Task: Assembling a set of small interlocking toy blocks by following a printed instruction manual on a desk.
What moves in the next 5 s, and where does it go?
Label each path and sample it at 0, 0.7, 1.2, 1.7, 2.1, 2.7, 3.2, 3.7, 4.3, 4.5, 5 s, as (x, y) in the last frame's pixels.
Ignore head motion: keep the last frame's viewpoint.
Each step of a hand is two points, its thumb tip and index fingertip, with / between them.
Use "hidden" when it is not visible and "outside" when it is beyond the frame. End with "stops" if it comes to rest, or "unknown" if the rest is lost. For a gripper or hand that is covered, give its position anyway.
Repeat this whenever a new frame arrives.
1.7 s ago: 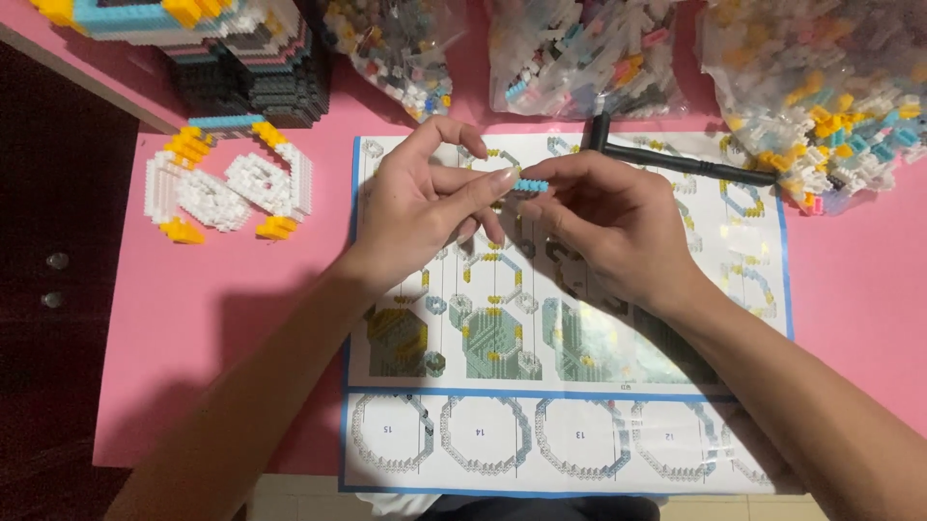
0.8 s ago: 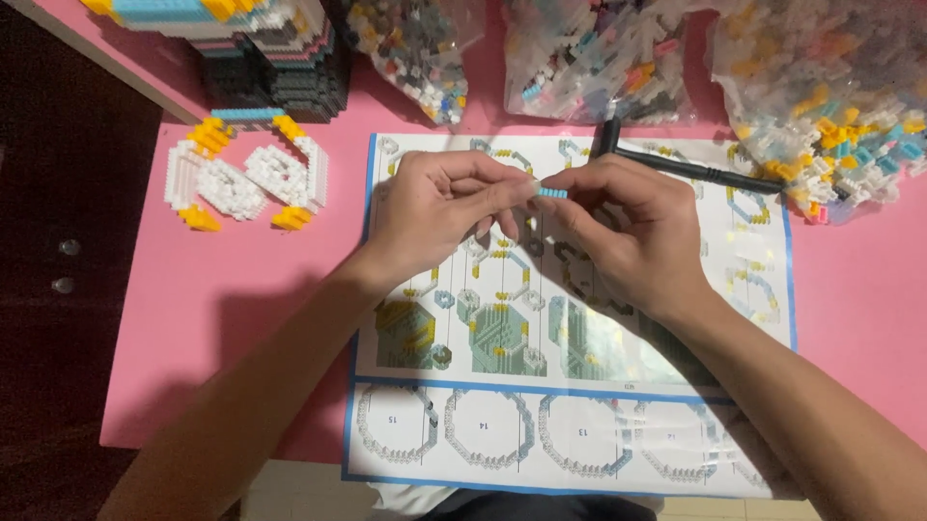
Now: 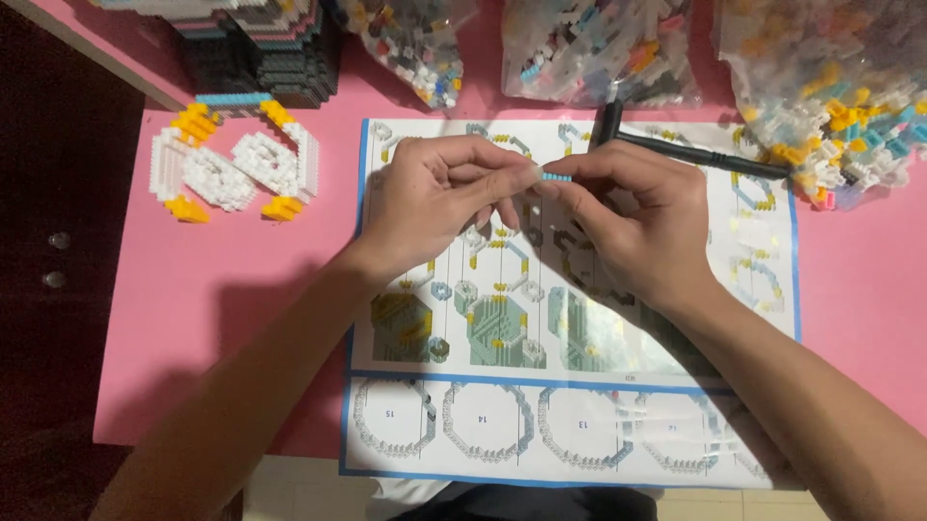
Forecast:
light blue toy block: (556, 177) (549, 163) (544, 176) (543, 176) (534, 172) (528, 172) (512, 152) (515, 160) (513, 151) (512, 150) (507, 146)
left hand: (530, 177)/(536, 175) (525, 174)/(530, 158) (524, 172)/(531, 162) (526, 174)/(524, 146) (529, 188)/(526, 163) (524, 163)/(530, 163) (513, 150)/(516, 157) (507, 141)/(508, 145) (508, 139)/(513, 142) stops
right hand: (546, 184)/(551, 176) (570, 178)/(565, 160) (562, 194)/(561, 174) (557, 193)/(558, 176) (554, 197)/(559, 190) (549, 203)/(552, 194) (542, 207)/(540, 209) outside (576, 16)/(598, 36) (582, 24)/(590, 30) (587, 21)/(609, 39)

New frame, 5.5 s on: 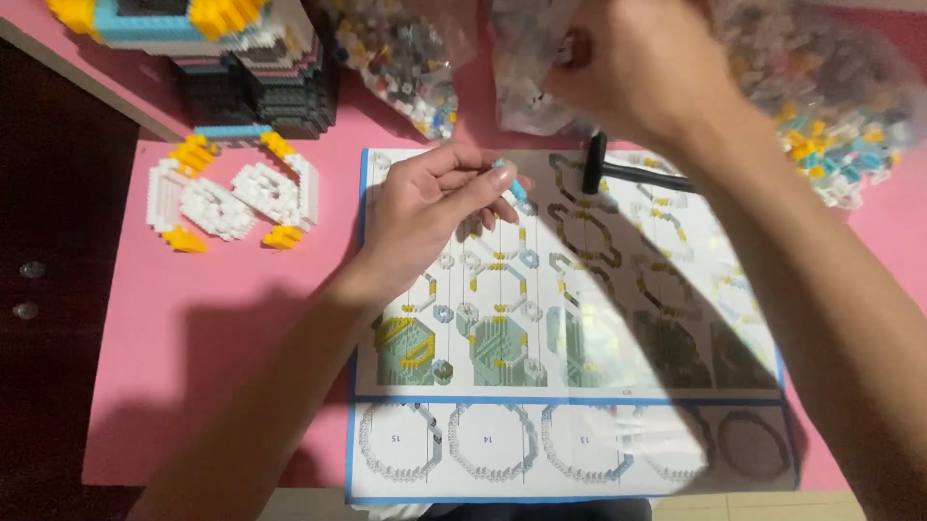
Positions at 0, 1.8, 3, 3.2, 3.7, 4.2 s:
light blue toy block: (511, 182) (507, 177) (521, 200) (524, 204) (516, 194) (517, 195)
light blue toy block: hidden hidden (617, 175) (614, 173) (597, 188) (588, 190)
left hand: (506, 175)/(514, 176) (505, 171)/(507, 174) (522, 191)/(526, 194) (524, 199)/(527, 199) (510, 190)/(517, 187) (513, 191)/(505, 190)
right hand: (571, 75)/(586, 71) (579, 1)/(594, 102) (601, 189)/(616, 184) (598, 187)/(610, 184) (593, 198)/(608, 194) (595, 196)/(594, 188)

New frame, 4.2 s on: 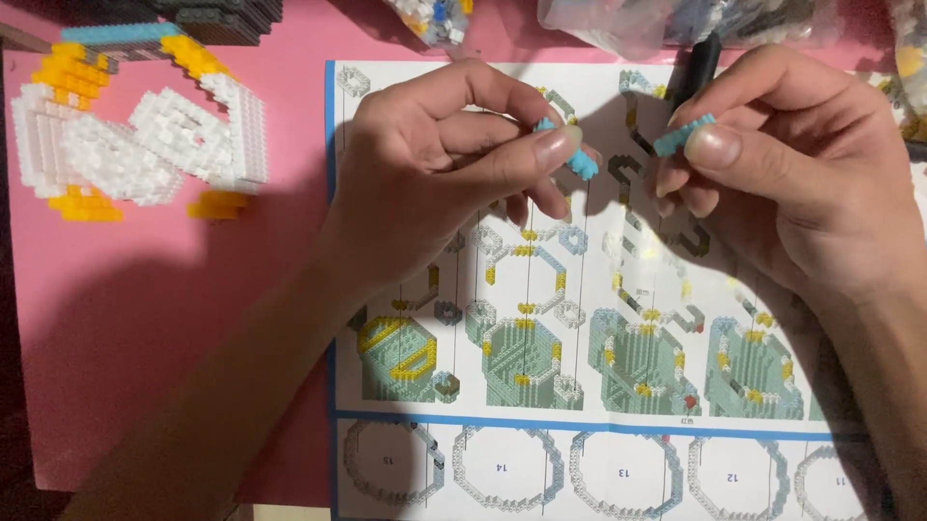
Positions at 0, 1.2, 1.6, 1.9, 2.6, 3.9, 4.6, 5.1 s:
light blue toy block: (569, 151) (566, 153) (570, 168) (571, 170) (571, 170) (560, 145) (537, 131) (543, 126)
light blue toy block: (682, 136) (669, 154) (629, 171) (611, 175) (605, 178) hidden (586, 139) (595, 137)
left hand: (563, 146)/(549, 137) (561, 147)/(563, 131) (571, 158)/(565, 140) (574, 164)/(565, 144) (575, 168)/(570, 147) (585, 184)/(583, 142) (587, 164)/(590, 140) (579, 139)/(599, 122)
right hand: (693, 146)/(694, 132) (680, 159)/(676, 148) (649, 173)/(641, 146) (631, 175)/(623, 147) (620, 169)/(618, 161) (614, 174)/(617, 164) outside outside

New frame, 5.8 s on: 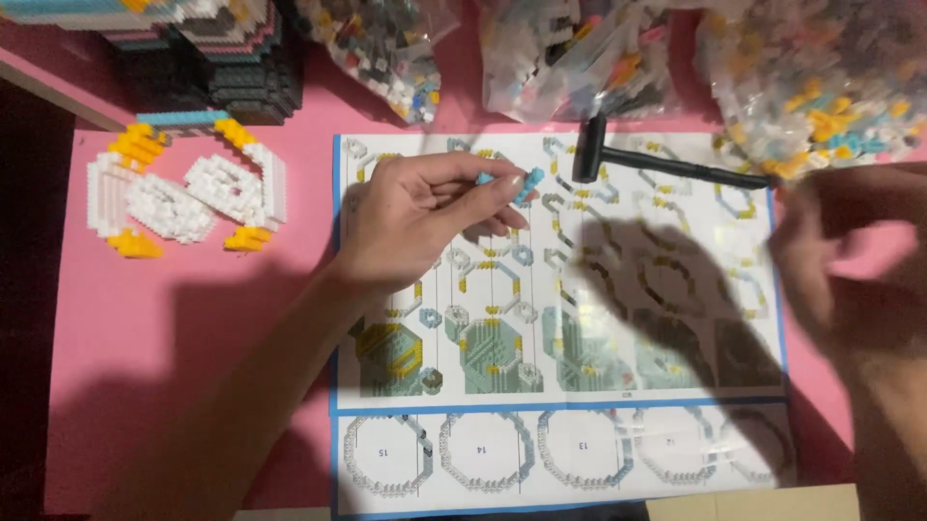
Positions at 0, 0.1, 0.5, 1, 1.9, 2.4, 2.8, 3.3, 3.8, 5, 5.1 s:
light blue toy block: (490, 181) (487, 181) (495, 198) (482, 177) hidden hidden hidden hidden hidden (508, 192) (504, 191)
short light blue toy block: hidden (653, 205) (616, 186) (570, 164) (543, 184) (534, 197) (533, 192) (531, 194) (529, 198) (542, 174) (537, 173)
left hand: (510, 194)/(523, 176) (505, 197)/(520, 178) (509, 213)/(517, 194) (498, 192)/(508, 166) (500, 195)/(513, 164) (508, 205)/(517, 185) (505, 203)/(514, 183) (504, 206)/(514, 183) (503, 213)/(515, 182) (516, 217)/(515, 176) (513, 209)/(516, 184)
right hand: (840, 210)/(852, 207) (670, 207)/(684, 197) (577, 167)/(584, 166) (580, 161)/(572, 156) (547, 201)/(540, 185) (544, 197)/(536, 195) (552, 190)/(538, 186) (551, 196)/(534, 186) (544, 197)/(530, 193) (552, 177)/(539, 182) (547, 184)/(537, 185)

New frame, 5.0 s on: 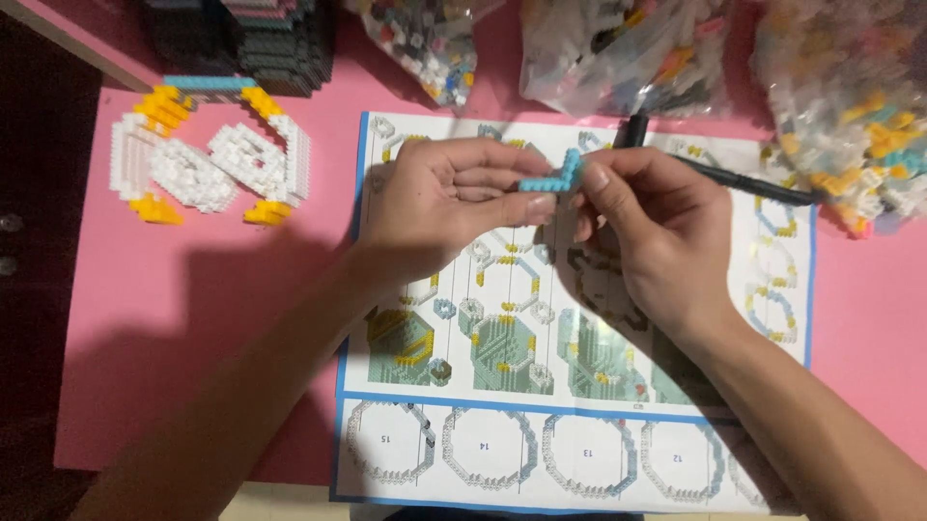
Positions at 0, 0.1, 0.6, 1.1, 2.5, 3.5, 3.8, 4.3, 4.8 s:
light blue toy block: (542, 185) (538, 183) (538, 196) (538, 193) (593, 160) (514, 166) (521, 161) stops
light blue toy block: (571, 169) (566, 169) (573, 178) (575, 180) (620, 178) (535, 188) stops
short light blue toy block: (579, 169) (575, 168) (583, 181) hidden (629, 171) (551, 185) (555, 184) (561, 190) (549, 200)
left hand: (549, 213)/(551, 169) (546, 203)/(551, 177) (544, 210)/(553, 186) (550, 209)/(544, 180) (523, 156)/(542, 178) (519, 171)/(521, 170) (526, 164)/(528, 166) stops
right hand: (590, 173)/(575, 177) (584, 180)/(572, 180) (575, 193)/(571, 214) (574, 193)/(577, 215) (615, 190)/(608, 175) (639, 274)/(669, 189) outside (878, 158)/(881, 154) outside/(924, 181)

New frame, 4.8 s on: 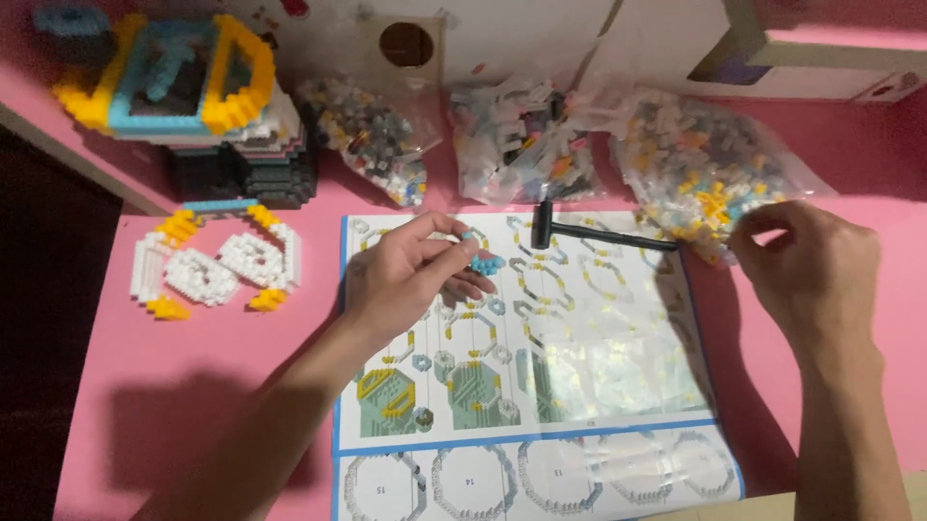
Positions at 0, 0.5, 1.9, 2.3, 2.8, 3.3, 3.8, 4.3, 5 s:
light blue toy block: (469, 243) (477, 246) (488, 258) (491, 265) stops
light blue toy block: (484, 265) (489, 268) (491, 284) (495, 291) (497, 290) (500, 289) stops
short light blue toy block: (492, 269) (493, 274) (489, 289) (494, 296) (495, 294) hidden hidden hidden hidden
small light blue toy block: hidden (546, 255) (514, 252) (514, 257) (503, 257) stops
left hand: (473, 246)/(473, 247) (480, 250)/(481, 242) (484, 267)/(495, 260) (488, 278)/(495, 262) (490, 278)/(495, 261) (494, 279)/(499, 259) (497, 280)/(502, 267) (496, 283)/(500, 262) (497, 284)/(499, 282)
right hand: (755, 231)/(743, 230) (557, 266)/(553, 259) (517, 260)/(508, 241) (517, 264)/(506, 249) (515, 257)/(500, 247) stops

